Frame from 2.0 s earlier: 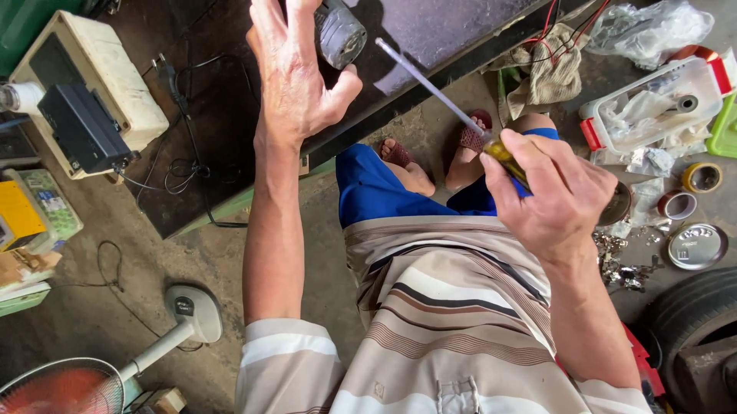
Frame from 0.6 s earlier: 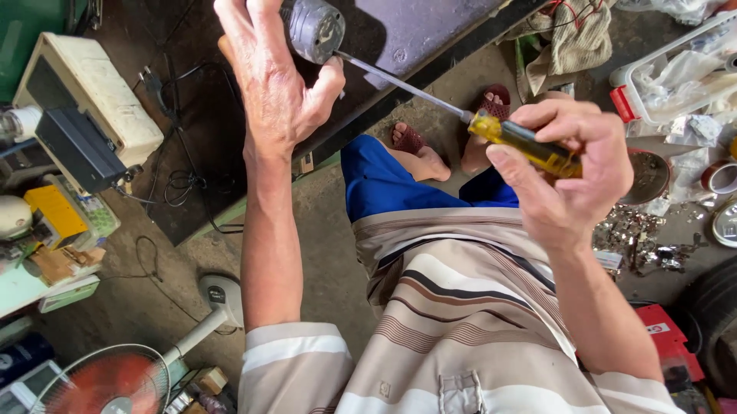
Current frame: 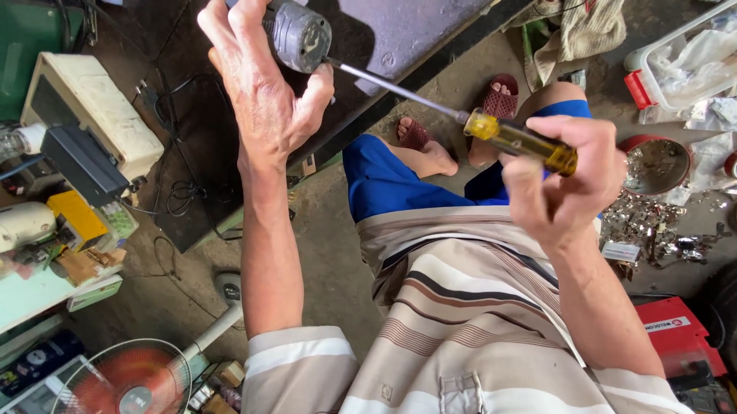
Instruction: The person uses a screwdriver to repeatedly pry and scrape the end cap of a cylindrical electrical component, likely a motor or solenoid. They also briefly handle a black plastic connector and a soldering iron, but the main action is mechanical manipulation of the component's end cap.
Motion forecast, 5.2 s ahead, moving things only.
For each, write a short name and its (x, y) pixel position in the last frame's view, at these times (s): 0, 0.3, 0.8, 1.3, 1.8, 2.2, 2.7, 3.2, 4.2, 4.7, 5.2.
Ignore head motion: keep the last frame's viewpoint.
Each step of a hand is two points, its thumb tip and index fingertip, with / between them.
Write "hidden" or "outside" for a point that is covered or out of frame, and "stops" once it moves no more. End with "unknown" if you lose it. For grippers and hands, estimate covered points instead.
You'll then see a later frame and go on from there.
yellow and black handled screwdriver: (466, 118) (464, 121) (465, 118) (464, 120) (464, 121) (461, 124) (459, 127) (461, 125) (473, 143) (450, 142) (443, 144)
left hand: (326, 65)/outside (325, 66)/outside (324, 66)/outside (319, 68)/outside (324, 70)/outside (323, 68)/outside (324, 68)/outside (323, 74)/(277, 4) (332, 66)/outside (317, 56)/outside (319, 52)/outside
right hand: (529, 152)/(538, 133) (504, 166)/(541, 137) (529, 156)/(542, 134) (512, 159)/(544, 157) (522, 171)/(541, 144) (497, 168)/(536, 140) (495, 169)/(538, 144) (498, 164)/(531, 146) (536, 185)/(545, 179) (497, 189)/(522, 168) (482, 186)/(506, 168)

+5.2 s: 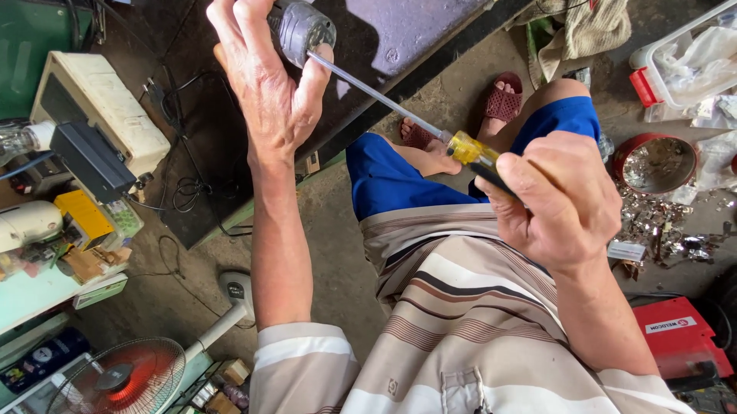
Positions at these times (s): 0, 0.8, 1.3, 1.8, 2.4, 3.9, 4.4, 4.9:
yellow and black handled screwdriver: (447, 138) (447, 148) (448, 148) (457, 145) (458, 129) (460, 128) (482, 130) (470, 119)
left hand: (323, 46)/outside (337, 52)/(286, 0) (337, 55)/outside (330, 47)/outside (327, 37)/(302, 2) (337, 63)/(292, 6) unknown
right hand: (485, 180)/(510, 161) (474, 186)/(508, 164) (479, 183)/(505, 180) (492, 177)/(498, 170) (490, 166)/(508, 152) (491, 148)/(513, 141) (505, 157)/(520, 137) (486, 134)/(495, 124)

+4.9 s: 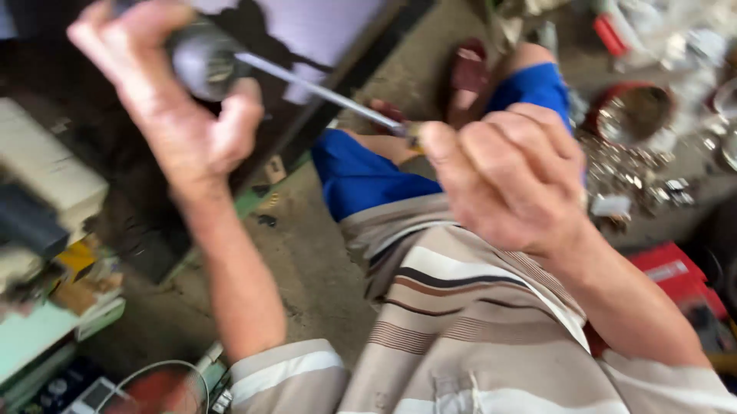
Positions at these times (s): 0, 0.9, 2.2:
yellow and black handled screwdriver: (403, 130) (401, 136) (392, 160)
right hand: (425, 143)/(430, 135) (412, 161)/(432, 131) (392, 179)/(428, 164)

